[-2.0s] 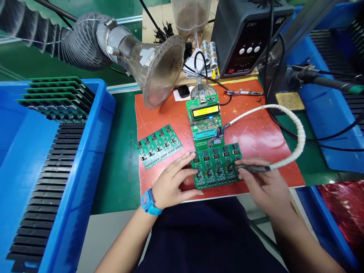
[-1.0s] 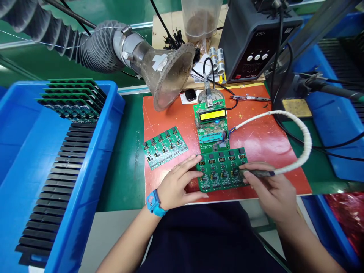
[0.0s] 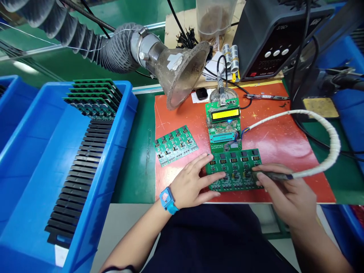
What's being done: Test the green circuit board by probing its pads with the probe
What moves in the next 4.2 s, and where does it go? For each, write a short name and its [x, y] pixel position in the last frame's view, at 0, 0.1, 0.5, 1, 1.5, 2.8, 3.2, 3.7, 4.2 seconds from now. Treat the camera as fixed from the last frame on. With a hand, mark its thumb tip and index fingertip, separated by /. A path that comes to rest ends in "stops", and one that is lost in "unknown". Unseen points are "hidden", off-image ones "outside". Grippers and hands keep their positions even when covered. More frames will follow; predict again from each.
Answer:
test probe with white wrapped cable: [275, 176] [275, 176] [275, 176] [274, 176] [275, 176] [261, 181] stops
left hand: [217, 195]/[223, 174] [218, 195]/[222, 174] [220, 199]/[215, 174] [218, 199]/[213, 177] [219, 199]/[213, 176] [219, 198]/[213, 175] [218, 198]/[213, 175] [220, 198]/[216, 174] [233, 194]/[233, 172]
right hand: [260, 176]/[257, 171] [260, 176]/[257, 171] [260, 176]/[256, 170] [259, 176]/[257, 169] [260, 175]/[257, 170] [247, 177]/[247, 174] stops

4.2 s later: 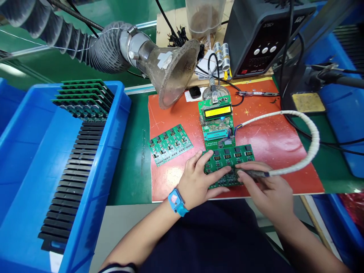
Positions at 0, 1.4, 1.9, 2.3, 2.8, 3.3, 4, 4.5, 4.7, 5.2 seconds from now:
test probe with white wrapped cable: [255, 174] [254, 174] [255, 173] [247, 175] [243, 176] stops
left hand: [228, 190]/[227, 168] [220, 192]/[216, 171] [221, 192]/[216, 171] [220, 192]/[216, 171] [220, 192]/[216, 171] [220, 191]/[217, 171] [220, 192]/[216, 171] [220, 193]/[215, 167] [220, 199]/[208, 169] [218, 197]/[207, 174]
right hand: [242, 172]/[240, 169] [242, 172]/[238, 169] [243, 173]/[239, 169] [234, 173]/[232, 170] [231, 175]/[228, 172] stops

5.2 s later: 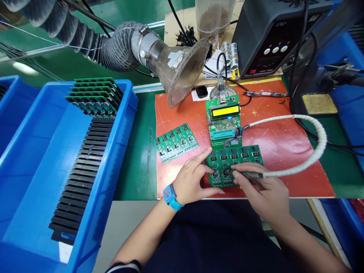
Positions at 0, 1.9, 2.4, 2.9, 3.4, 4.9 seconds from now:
test probe with white wrapped cable: [250, 174] [241, 172] [253, 174] [241, 177] [237, 178] [234, 174]
green circuit board panel: [237, 165] [227, 167] [232, 168] stops
left hand: [225, 196]/[213, 173] [213, 178]/[208, 168] [224, 192]/[214, 173] stops
right hand: [237, 173]/[235, 171] [235, 172]/[231, 167] [240, 172]/[238, 168] [228, 176]/[226, 172] [225, 174]/[223, 172] [223, 177]/[223, 172]

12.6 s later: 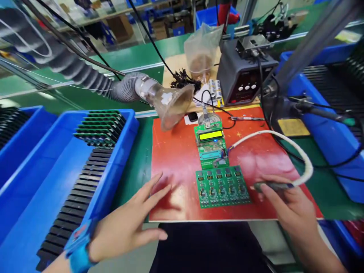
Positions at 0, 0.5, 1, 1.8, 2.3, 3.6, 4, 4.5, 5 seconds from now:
test probe with white wrapped cable: [274, 186] [270, 190] [267, 192] [268, 191] [268, 192] [268, 192] [268, 192] [267, 193] [255, 191]
left hand: [166, 236]/[173, 190] [213, 220]/[212, 181] [213, 218]/[211, 181] [212, 224]/[212, 189] [211, 219]/[211, 188] [229, 209]/[233, 185] [227, 209]/[230, 184] [219, 208]/[211, 186] [219, 208]/[210, 186]
right hand: [262, 187]/[261, 179] [259, 189]/[257, 183] [253, 189]/[253, 184] [255, 191]/[254, 187] [254, 191]/[254, 188] [256, 191]/[255, 188] [254, 190]/[254, 187] [254, 191]/[253, 187] [244, 192]/[243, 187]

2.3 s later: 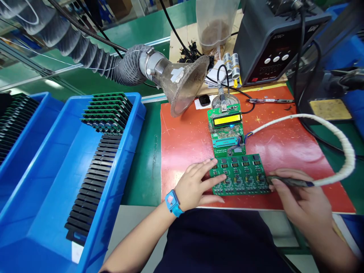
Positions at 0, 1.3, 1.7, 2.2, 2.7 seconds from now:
test probe with white wrapped cable: [292, 181] [292, 181] [292, 181] [292, 182] [277, 180]
left hand: [224, 206]/[224, 176] [242, 196]/[249, 173] [240, 196]/[246, 172] [233, 195]/[224, 174] [232, 195]/[223, 173]
right hand: [274, 179]/[274, 177] [276, 180]/[274, 177] [274, 179]/[274, 176] [275, 179]/[274, 176] [263, 180]/[261, 175]

